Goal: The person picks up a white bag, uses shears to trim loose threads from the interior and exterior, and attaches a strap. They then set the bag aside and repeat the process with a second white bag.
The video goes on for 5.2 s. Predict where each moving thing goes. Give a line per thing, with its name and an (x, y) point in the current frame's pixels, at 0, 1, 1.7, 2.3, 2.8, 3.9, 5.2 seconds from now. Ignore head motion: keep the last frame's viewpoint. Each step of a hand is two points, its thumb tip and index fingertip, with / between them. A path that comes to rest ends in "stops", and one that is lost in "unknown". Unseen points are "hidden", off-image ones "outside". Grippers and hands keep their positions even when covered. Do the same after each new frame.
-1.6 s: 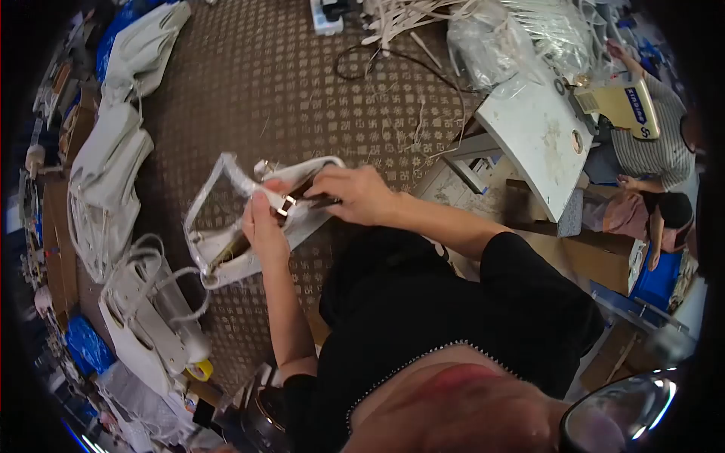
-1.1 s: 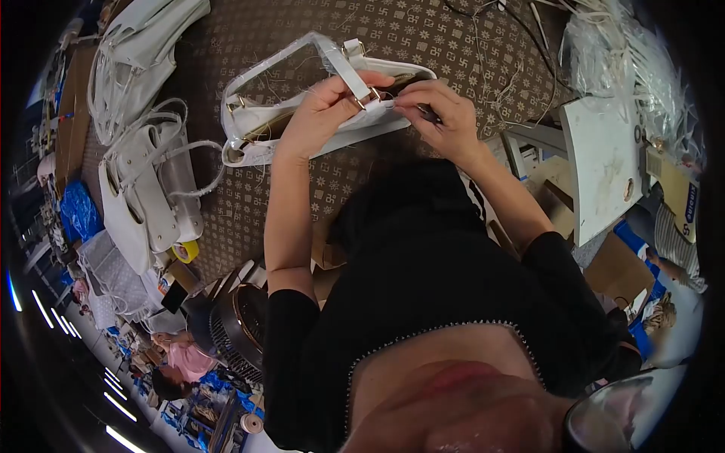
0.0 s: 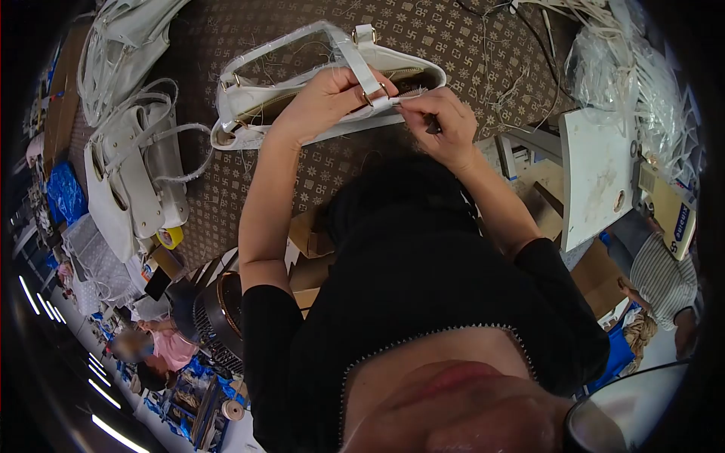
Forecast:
white handbag: (317, 100) (313, 107) (319, 107) (313, 106) (317, 105) (284, 115) (296, 121)
black thread shears: (431, 120) (426, 124) (429, 127) (427, 124) (430, 122) hidden (400, 32)
left hand: (380, 90)/(392, 92) (375, 92)/(379, 85) (374, 94)/(378, 89) (376, 90)/(371, 86) (370, 87)/(368, 85) (363, 116)/(353, 112) (224, 114)/(230, 96)
right hand: (406, 111)/(406, 104) (402, 118)/(409, 113) (405, 124)/(409, 116) (404, 122)/(407, 115) (405, 120)/(411, 115) (400, 115)/(407, 109) (362, 57)/(362, 39)

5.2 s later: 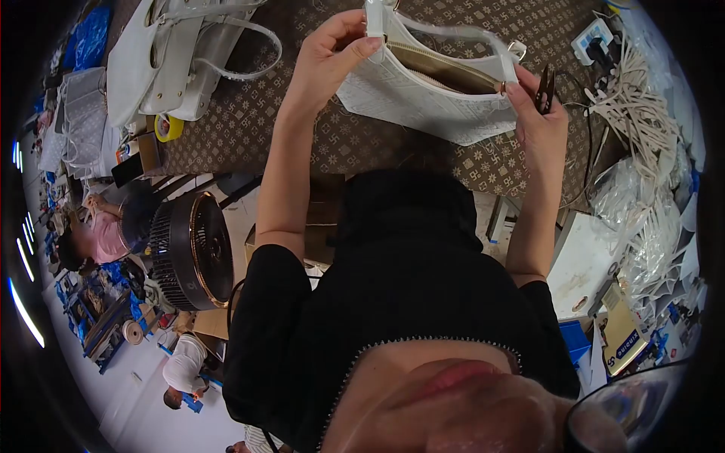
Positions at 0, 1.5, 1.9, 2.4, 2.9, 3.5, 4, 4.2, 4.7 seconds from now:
white handbag: (425, 91) (414, 102) (438, 111) (443, 121) stops
black thread shears: (545, 91) (527, 187) (433, 162) (432, 165) (432, 168) (468, 138) (462, 129) (495, 130) (462, 167)
left hand: (371, 36)/(382, 25) (360, 139)/(370, 129) (396, 153)/(403, 130) (404, 168)/(411, 140) (409, 172)/(415, 145) (405, 173)/(410, 143) (406, 174)/(410, 146) (404, 172)/(408, 144) (400, 167)/(405, 139)
right hand: (511, 85)/(511, 71) (484, 183)/(493, 168) (428, 168)/(425, 197) (427, 169)/(429, 207) (438, 150)/(430, 200) (463, 141)/(446, 162) (432, 135)/(429, 138) (461, 127)/(454, 129) (435, 159)/(439, 134)

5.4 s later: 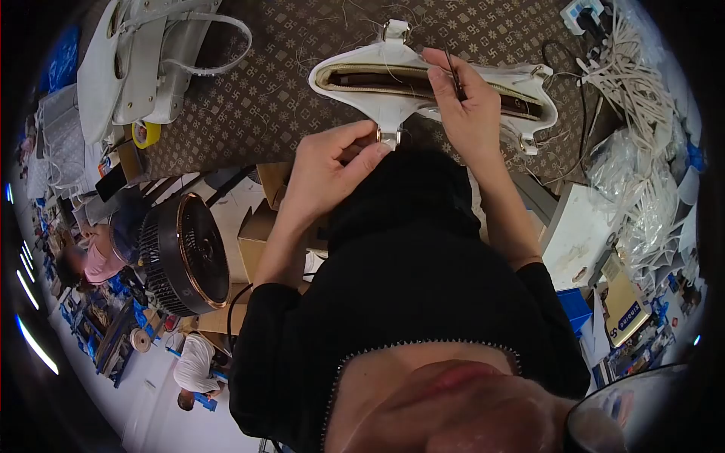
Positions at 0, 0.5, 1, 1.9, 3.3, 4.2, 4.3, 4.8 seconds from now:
white handbag: (421, 86) (435, 93) (423, 114) (421, 115) (431, 106) (446, 115) stops
black thread shears: (455, 77) (465, 69) (436, 94) (434, 89) (542, 111) (526, 106) (522, 106) (517, 98)
left hand: (380, 151)/(379, 135) (411, 31)/(406, 37) (411, 41)/(416, 63) (410, 41)/(416, 65) (374, 40)/(362, 44) (494, 57)/(484, 67) stops
right hand: (434, 71)/(432, 54) (453, 74)/(456, 65) (425, 95)/(435, 90) (422, 92)/(433, 87) (519, 99)/(520, 88) (520, 105)/(522, 99) (514, 107)/(519, 101) (509, 101)/(515, 94)

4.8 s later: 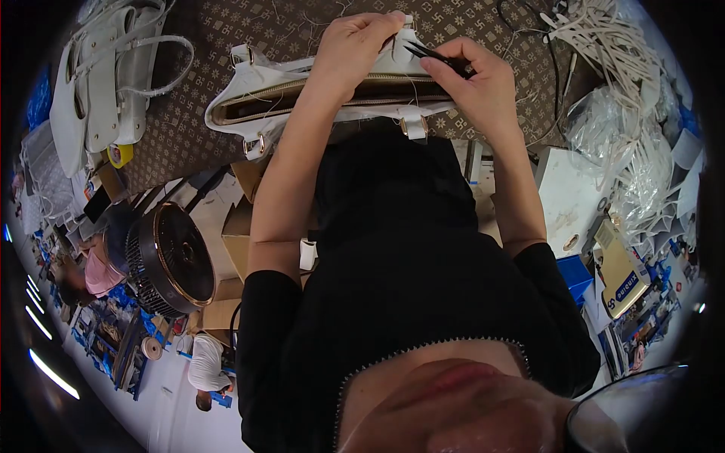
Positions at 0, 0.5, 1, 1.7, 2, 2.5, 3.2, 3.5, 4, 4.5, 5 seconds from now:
white handbag: (357, 91) (357, 93) (355, 93) (354, 93) (351, 99) (343, 94) (323, 104) (327, 92) (334, 124) (316, 125) (347, 110)
black thread shears: (439, 59) (429, 51) (464, 43) (459, 49) (464, 53) (454, 14) (486, 14) (478, 44) (463, 141) (507, 113) (473, 137)
left hand: (399, 17)/(401, 32) (400, 21)/(402, 38) (397, 18)/(405, 28) (331, 41)/(330, 39) (320, 36)/(333, 45) (218, 68)/(213, 54) (243, 49)/(244, 12) (244, 39)/(247, 29) (244, 102)/(268, 125) (282, 146)/(292, 135) (247, 134)/(243, 127)
right hand: (428, 65)/(437, 55) (421, 48)/(434, 52) (433, 41)/(434, 36) (419, 49)/(425, 45) (436, 47)/(427, 44) (415, 13)/(414, 29) (432, 13)/outside (470, 19)/(433, 19) (429, 132)/(415, 127) (456, 99)/(440, 98) (440, 131)/(444, 107)

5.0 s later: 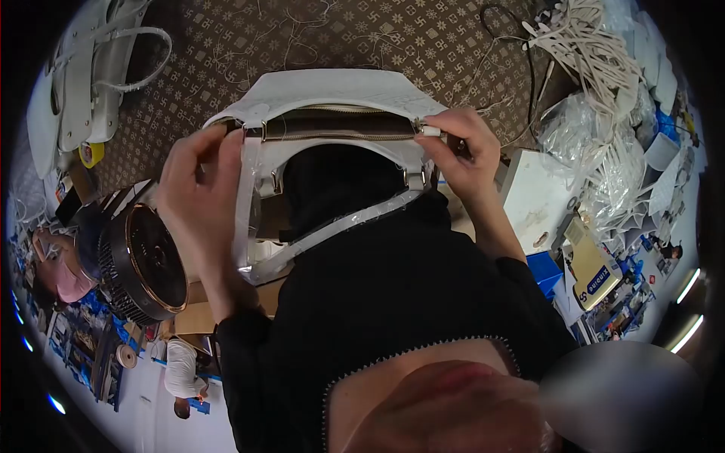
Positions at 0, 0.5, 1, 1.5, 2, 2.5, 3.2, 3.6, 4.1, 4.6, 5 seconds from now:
white handbag: (334, 113) (353, 118) (337, 121) (327, 122) (329, 118) (317, 114) (318, 111) (318, 109) (321, 120) (335, 120) (142, 50)
black thread shears: (455, 143) (460, 136) (463, 131) (449, 116) (496, 91) (465, 126) (465, 117) (465, 117) (465, 121) (462, 124) (531, 82)
left hand: (231, 134)/(226, 127) (427, 147)/(414, 165) (421, 164)/(417, 160) (427, 153)/(415, 159) (433, 141)/(423, 144) (390, 93)/(415, 109) (413, 103)/(418, 116) (417, 111)/(418, 123) (334, 292)/(342, 284) (241, 123)/(243, 104) (69, 192)/(65, 184)
right hand: (422, 136)/(429, 113) (429, 164)/(428, 151) (444, 126)/(439, 114) (419, 120)/(423, 115) (460, 88)/(453, 74) (441, 125)/(434, 88) (426, 108)/(434, 89) (425, 108)/(433, 90) (426, 112)/(432, 98) (433, 112)/(434, 99) (511, 60)/(499, 47)

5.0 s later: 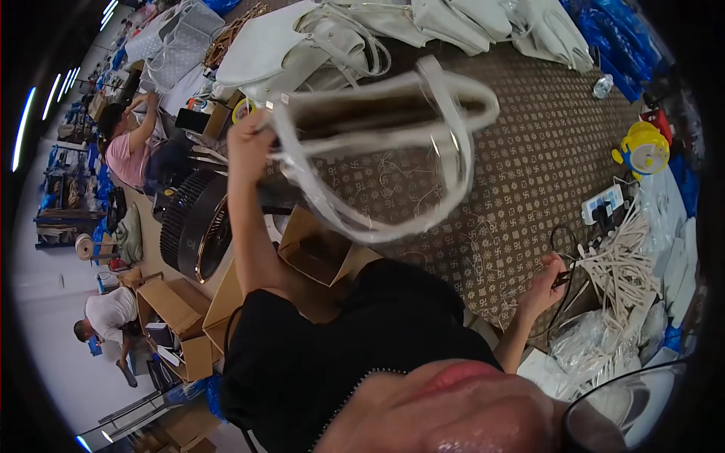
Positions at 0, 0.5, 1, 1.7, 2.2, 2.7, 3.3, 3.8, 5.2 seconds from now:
white handbag: (374, 113) (283, 33) (278, 26) stops
black thread shears: (562, 277) (545, 264) (537, 224) (519, 194) (516, 190) (521, 202) (498, 272) (501, 298) (532, 309)
white handbag: (552, 34) (552, 34) (552, 34) (551, 36) (560, 50) (565, 108) (563, 159) (572, 163) (478, 231)
left hand: (276, 124)/(280, 117) (258, 72)/(264, 59) (401, 35)/(409, 28) (520, 24)/(504, 20) (517, 42)/(509, 44) (515, 93)/(505, 85) (527, 125)/(520, 116) (548, 139)/(537, 136) (412, 164)/(419, 173)
right hand: (556, 261)/(553, 253) (544, 249)/(541, 242) (537, 212)/(531, 214) (515, 192)/(520, 182) (511, 192)/(518, 183) (523, 194)/(520, 196) (498, 264)/(495, 262) (504, 292)/(502, 288) (510, 293)/(525, 271)

